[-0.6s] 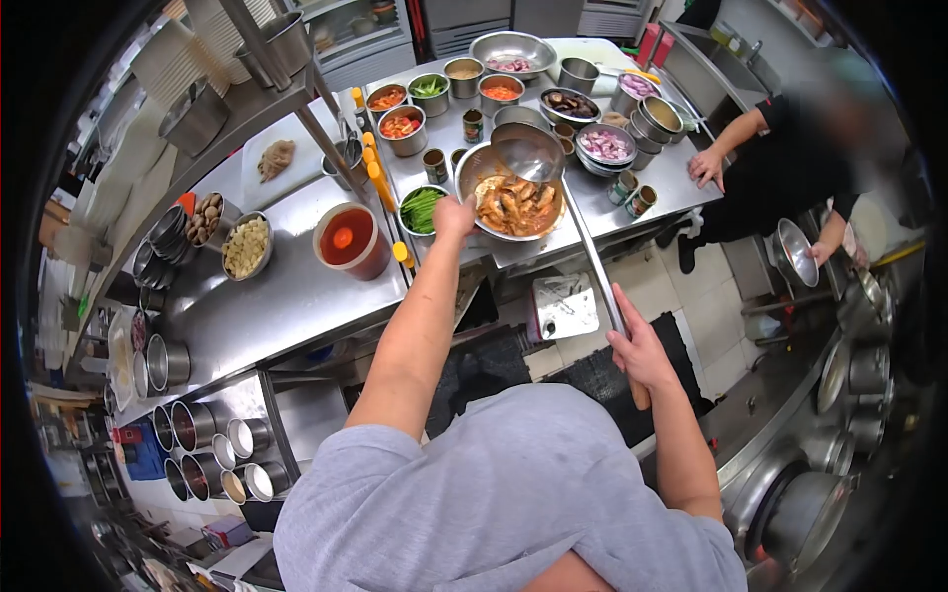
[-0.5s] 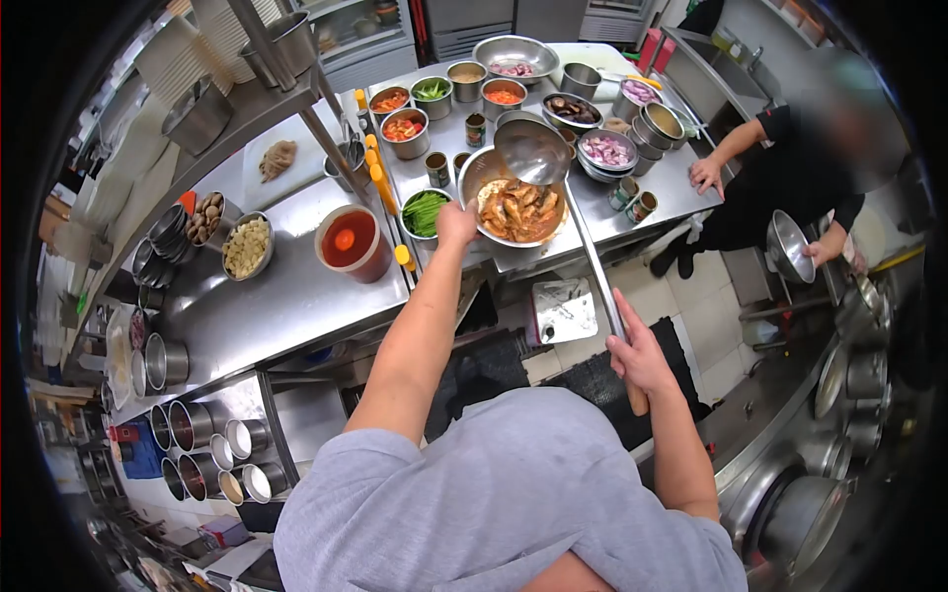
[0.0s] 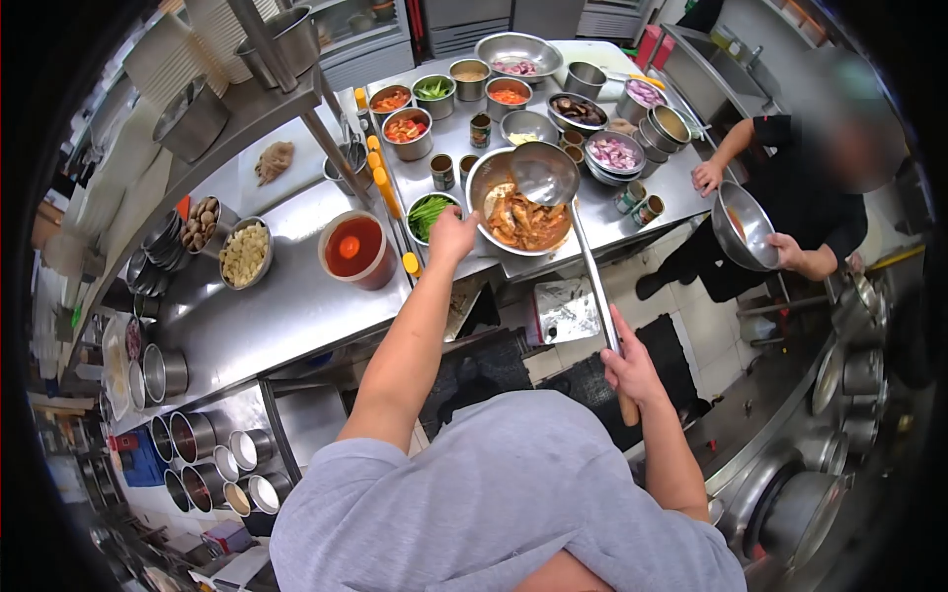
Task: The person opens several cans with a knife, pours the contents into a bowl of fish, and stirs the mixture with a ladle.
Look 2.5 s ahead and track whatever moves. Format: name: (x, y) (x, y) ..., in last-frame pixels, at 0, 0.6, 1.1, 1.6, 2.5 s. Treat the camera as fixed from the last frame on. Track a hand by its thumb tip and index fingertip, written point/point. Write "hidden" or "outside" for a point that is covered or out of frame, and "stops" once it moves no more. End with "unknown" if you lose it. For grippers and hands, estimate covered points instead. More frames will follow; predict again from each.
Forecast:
long steel ladle with wooden grip: (587, 252) (568, 272) (411, 414) (288, 535) (531, 419)
left hand: (472, 213)/(459, 212) (456, 269)/(444, 253) (320, 455)/(316, 451) (262, 560)/(254, 560) (467, 219)/(471, 202)
right hand: (604, 356)/(611, 309) (619, 375)/(603, 332) (542, 482)/(503, 431) (380, 561)/(350, 529) (569, 508)/(563, 482)

